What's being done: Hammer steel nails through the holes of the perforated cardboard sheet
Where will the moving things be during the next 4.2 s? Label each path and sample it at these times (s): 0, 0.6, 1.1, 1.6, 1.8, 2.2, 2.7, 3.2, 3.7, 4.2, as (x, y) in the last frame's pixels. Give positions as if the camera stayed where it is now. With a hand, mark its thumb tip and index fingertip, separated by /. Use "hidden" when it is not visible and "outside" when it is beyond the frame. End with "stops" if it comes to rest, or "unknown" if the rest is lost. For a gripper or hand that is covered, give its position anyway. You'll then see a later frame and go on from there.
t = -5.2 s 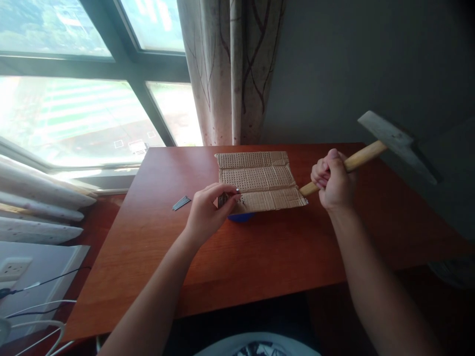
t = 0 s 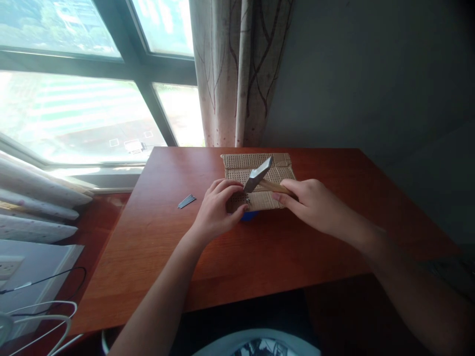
wooden-handled hammer: (282, 190) (352, 173) (365, 172) (349, 157) (347, 157) (345, 156) (347, 156) stops
left hand: (244, 205)/(246, 193) (243, 205)/(248, 194) (244, 204)/(248, 195) (245, 204)/(248, 195) (244, 204)/(248, 194) (244, 204)/(248, 194) (229, 191)/(231, 182) (187, 200)/(185, 202) (191, 202)/(188, 204) (192, 203)/(189, 206)
right hand: (274, 195)/(292, 204) (332, 164)/(336, 188) (344, 160)/(346, 186) (335, 145)/(333, 171) (330, 145)/(330, 171) (328, 144)/(329, 170) (328, 145)/(330, 171) (333, 147)/(334, 173) stops

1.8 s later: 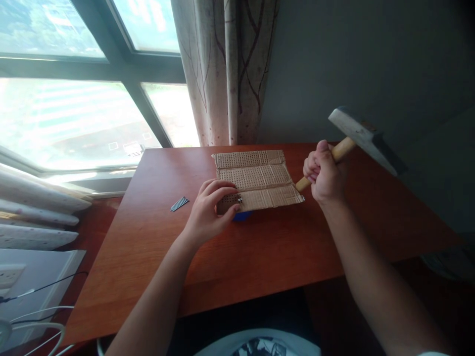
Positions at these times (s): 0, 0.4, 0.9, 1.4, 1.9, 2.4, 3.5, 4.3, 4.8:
steel nail: hidden hidden hidden hidden hidden (184, 203) (233, 193) stops
left hand: (237, 205)/(240, 194) (237, 205)/(240, 194) (220, 192)/(222, 183) (180, 202)/(179, 204) (185, 204)/(182, 207) (185, 205)/(183, 209) (232, 198)/(232, 195) stops
right hand: (322, 140)/(324, 167) (320, 139)/(323, 166) (320, 140)/(323, 167) (325, 142)/(328, 168) (323, 141)/(325, 168) (324, 142)/(326, 169) (324, 142)/(328, 168) (329, 141)/(329, 168) (333, 141)/(329, 168)

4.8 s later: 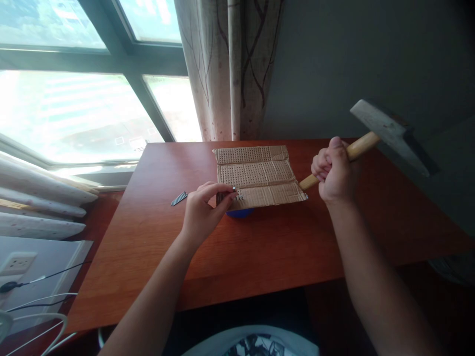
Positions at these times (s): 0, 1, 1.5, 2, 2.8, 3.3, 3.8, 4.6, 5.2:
wooden-handled hammer: (358, 147) (357, 148) (311, 161) (282, 176) (273, 180) (274, 180) (269, 183) (274, 179) (272, 183)
left hand: (232, 195)/(233, 192) (233, 196)/(233, 194) (235, 196)/(235, 196) (235, 196)/(237, 196) (235, 196)/(236, 197) (235, 196)/(236, 198) (234, 197)/(236, 198) (237, 202)/(239, 192) (238, 202)/(239, 191)
right hand: (341, 135)/(335, 165) (340, 136)/(336, 165) (294, 155)/(305, 171) (265, 181)/(287, 193) (258, 185)/(278, 196) (259, 186)/(278, 197) (258, 189)/(275, 200) (259, 186)/(279, 197) (259, 189)/(276, 200)

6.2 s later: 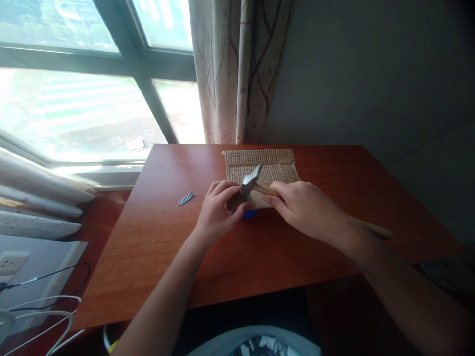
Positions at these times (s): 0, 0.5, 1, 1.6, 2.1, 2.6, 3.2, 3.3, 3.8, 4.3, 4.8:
wooden-handled hammer: (276, 193) (300, 178) (321, 194) (321, 193) (326, 195) (350, 174) (375, 172) (380, 174) (374, 174) (374, 175) (369, 176)
left hand: (244, 203)/(246, 195) (246, 203)/(247, 192) (237, 197)/(241, 190) (230, 191)/(227, 182) (229, 195)/(232, 187) (228, 194)/(229, 185) (191, 189)/(192, 187) (189, 195)/(189, 195) (189, 200)/(186, 202) (191, 199)/(186, 203) (195, 206)/(193, 208)
right hand: (268, 197)/(278, 205) (289, 181)/(302, 193) (298, 182)/(310, 189) (297, 184)/(310, 190) (301, 187)/(314, 193) (333, 167)/(337, 180) (354, 161)/(353, 189) (357, 162)/(356, 191) (352, 162)/(351, 192) (349, 166)/(351, 194) (344, 167)/(347, 195)

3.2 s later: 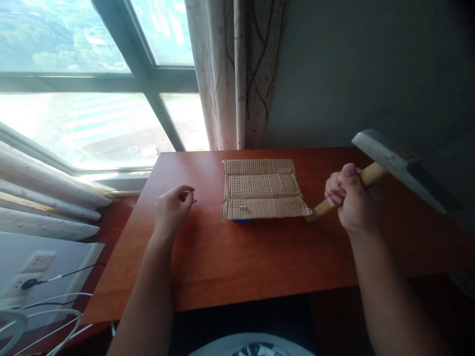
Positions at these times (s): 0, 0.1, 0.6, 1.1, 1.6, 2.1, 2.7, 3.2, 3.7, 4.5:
steel nail: hidden hidden hidden (191, 202) (198, 208) (234, 199) (237, 201) stops
left hand: (193, 194)/(194, 192) (191, 200)/(192, 199) (191, 204)/(189, 207) (193, 204)/(189, 207) (197, 210)/(195, 212) (235, 203)/(232, 201) (234, 204)/(235, 203) stops
right hand: (346, 165)/(349, 193) (349, 166)/(352, 196) (344, 166)/(347, 196) (341, 170)/(346, 198) (336, 171)/(343, 199) (342, 168)/(346, 198) (346, 168)/(353, 198) stops

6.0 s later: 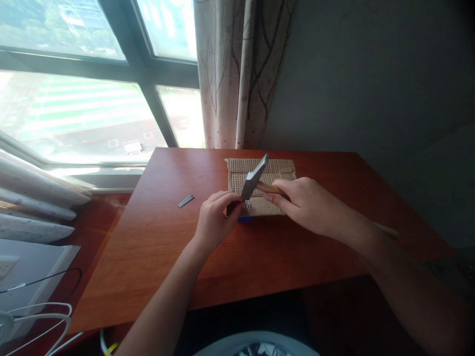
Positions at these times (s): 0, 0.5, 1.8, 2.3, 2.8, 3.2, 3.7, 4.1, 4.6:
wooden-handled hammer: (278, 190) (280, 189) (274, 197) (276, 198) (342, 171) (365, 168) (350, 166) (357, 167) (361, 169)
left hand: (241, 203)/(243, 204) (240, 204)/(244, 205) (238, 210)/(241, 198) (239, 210)/(241, 198) (239, 210)/(242, 199) (239, 210)/(242, 198) (239, 209)/(242, 198) (226, 197)/(227, 191) (187, 200)/(187, 200)
right hand: (267, 195)/(285, 205) (268, 194)/(287, 205) (264, 199)/(278, 207) (264, 202)/(277, 210) (315, 163)/(321, 181) (349, 154)/(345, 178) (334, 153)/(336, 177) (338, 156)/(340, 179) (342, 157)/(344, 180)

